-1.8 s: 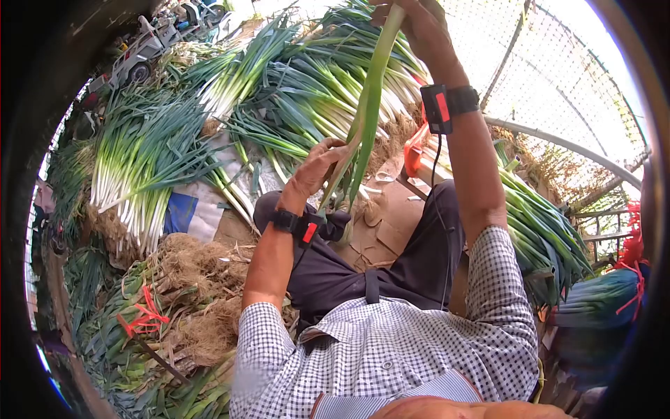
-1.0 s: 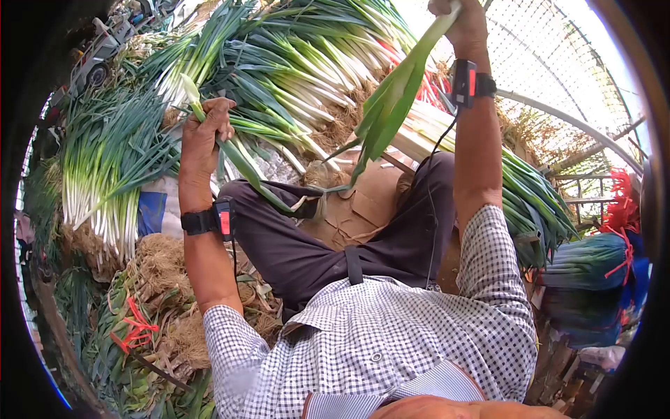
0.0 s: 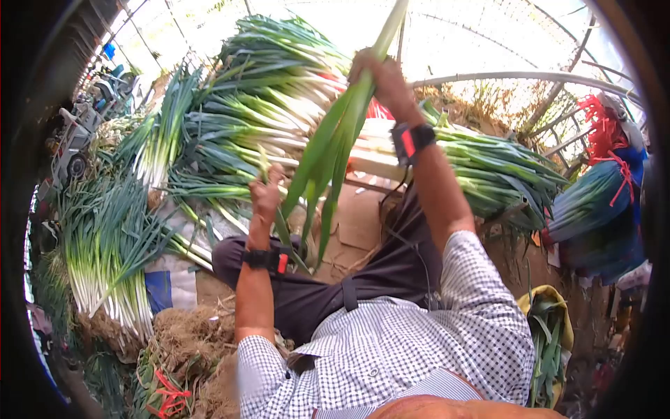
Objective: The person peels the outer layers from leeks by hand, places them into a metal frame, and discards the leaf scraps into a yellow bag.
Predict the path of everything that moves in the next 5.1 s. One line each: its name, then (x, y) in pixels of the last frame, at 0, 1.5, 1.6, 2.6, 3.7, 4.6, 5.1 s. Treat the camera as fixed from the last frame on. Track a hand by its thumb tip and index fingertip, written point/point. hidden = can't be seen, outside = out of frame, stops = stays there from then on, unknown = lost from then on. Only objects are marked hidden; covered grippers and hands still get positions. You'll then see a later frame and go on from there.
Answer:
leek with long green leaves: (361, 89) (421, 156) (418, 157) (437, 168) (430, 155) hidden hidden
peeled leek leaf: (278, 218) (374, 187) (373, 183) (375, 152) (347, 163) (367, 123) (397, 137)
left hand: (277, 167)/(278, 170) (379, 185)/(385, 179) (379, 179)/(384, 173) (376, 154)/(375, 150) (374, 147)/(376, 146) (380, 84)/(383, 94) (399, 146)/(401, 139)
right hand: (361, 61)/(357, 72) (445, 158)/(444, 159) (439, 159)/(439, 160) (468, 180)/(467, 169) (464, 165)/(465, 153) (396, 108)/(396, 98) (394, 146)/(394, 134)

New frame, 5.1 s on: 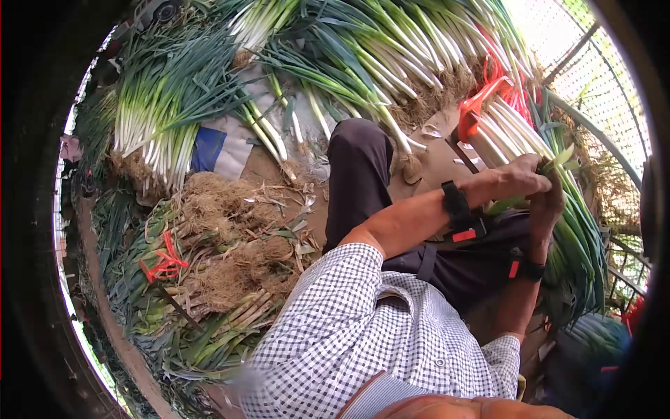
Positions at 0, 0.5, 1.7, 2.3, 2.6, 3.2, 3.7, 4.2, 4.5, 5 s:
thick leek with broad leaves: hidden hidden (375, 104) (377, 104) (358, 76) (329, 7) (504, 48) hidden (570, 177) (549, 174)
left hand: (547, 184)/(548, 174) (579, 208)/(580, 207) (344, 202)/(344, 204) (317, 214)/(319, 216) (318, 155)/(316, 150) outside (424, 49)/(425, 53) (522, 175)/(525, 165) (525, 177)/(530, 175) (521, 184)/(529, 175)

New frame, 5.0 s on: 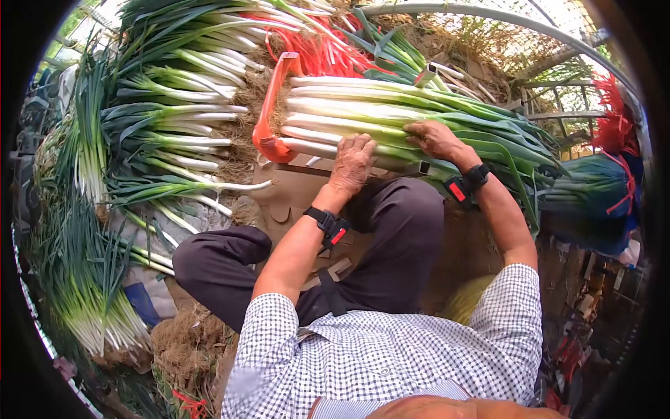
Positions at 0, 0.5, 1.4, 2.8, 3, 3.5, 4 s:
peeled leek leaf: hidden hidden hidden (408, 121) (367, 83) (415, 69) (615, 173)
left hand: (374, 158)/(375, 142) (372, 143)/(368, 127) (368, 139)/(363, 128) (356, 139)/(341, 116) (355, 137)/(333, 105) (370, 142)/(353, 119) (368, 147)/(352, 123)
right hand: (405, 140)/(406, 136) (463, 113)/(468, 116) (541, 161)/(545, 152) (420, 121)/(423, 120) (386, 72)/(388, 70) (366, 75)/(368, 74) unknown

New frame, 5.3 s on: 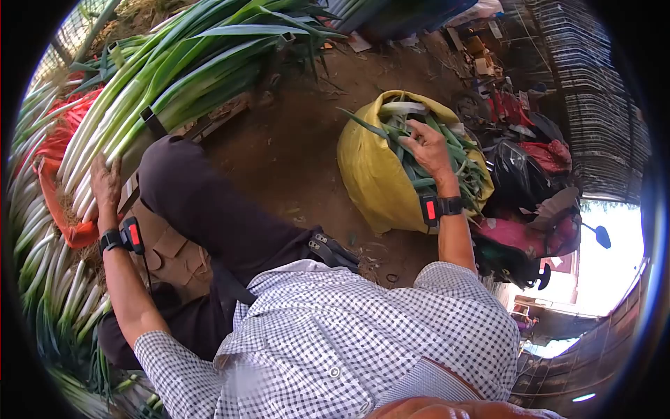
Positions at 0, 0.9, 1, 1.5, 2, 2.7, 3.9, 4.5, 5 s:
slim leek with curved stem: (102, 322) (102, 322) (102, 322) (102, 322) (113, 362) (149, 338) stops
leek with bushy roots: hidden hidden hidden hidden (85, 346) (79, 331) (114, 382) outside outside
dry strip of leek skin: hidden hidden hidden hidden hidden hidden hidden (143, 396) (76, 382)
right hand: (406, 139)/(409, 126) (335, 46)/(328, 37) (180, 131)/(159, 122) (115, 274)/(110, 268) (132, 344)/(135, 341) (101, 292)/(96, 287) (118, 326)/(120, 318) (134, 388)/(135, 389) (73, 383)/(77, 381)

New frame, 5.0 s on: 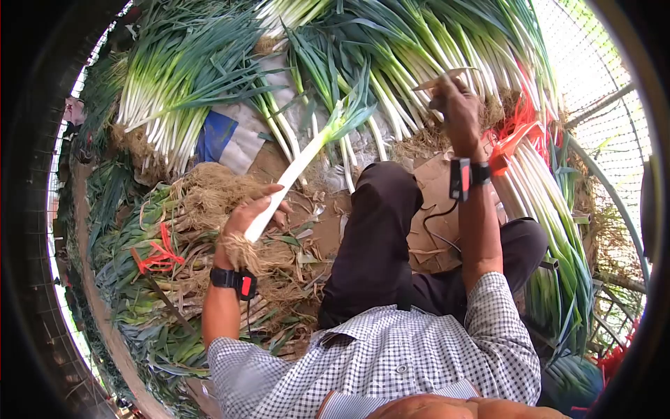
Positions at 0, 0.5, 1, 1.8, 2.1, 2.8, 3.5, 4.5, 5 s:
leek with bushy roots: (314, 147) (255, 137) (343, 50) (420, 113) (420, 137) (629, 177) (604, 240) (548, 261) (580, 237)
narrow dark leek leaf: hidden hidden hidden (337, 174) (365, 158) (331, 167) (451, 155) (492, 181) (534, 175)
left hand: (267, 199)/(280, 190) (115, 146)/(176, 102) (321, 153)/(317, 123) (380, 156)/(371, 151) (367, 162)/(347, 148) (359, 137)/(361, 128) (479, 175)/(478, 171) (524, 211)/(531, 210) (563, 193)/(568, 194)
right hand: (445, 77)/(438, 82) (294, 153)/(301, 109) (359, 10)/(329, 7) (419, 109)/(402, 99) (417, 115)/(406, 108) unknown

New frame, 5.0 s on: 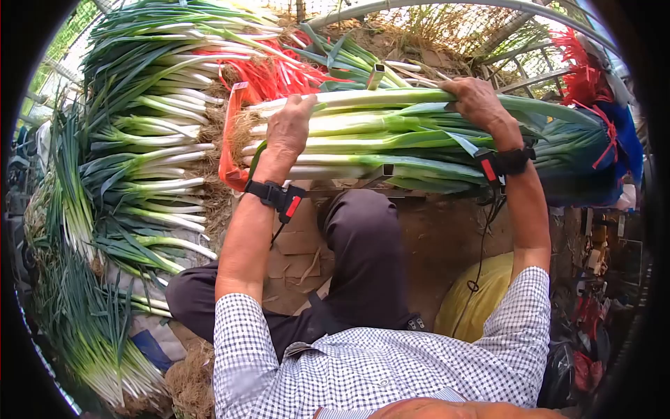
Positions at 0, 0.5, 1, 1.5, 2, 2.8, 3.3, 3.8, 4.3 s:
leek with bushy roots: (387, 100) (363, 110) (379, 105) (382, 113) (379, 104) stops
narrow dark leek leaf: (258, 155) (254, 156) (278, 192) (272, 183) (277, 182) (281, 196) (276, 171) stops
torn leek leaf tip: hidden hidden hidden hidden (503, 170) (472, 160) (476, 159) (491, 161) (491, 163)
left hand: (306, 112)/(314, 101) (292, 128)/(297, 122) (284, 126)/(278, 118) (283, 126)/(272, 122) (282, 127)/(271, 119) (335, 145)/(322, 128) (335, 145)/(323, 128) (342, 151)/(338, 137) (340, 150)/(332, 145)
right hand: (451, 103)/(447, 93) (401, 123)/(400, 114) (383, 118)/(389, 117) (423, 107)/(429, 95) (411, 125)/(421, 107) (493, 156)/(496, 155) (493, 147)/(494, 145) (502, 164)/(506, 160) (509, 162)/(508, 164)

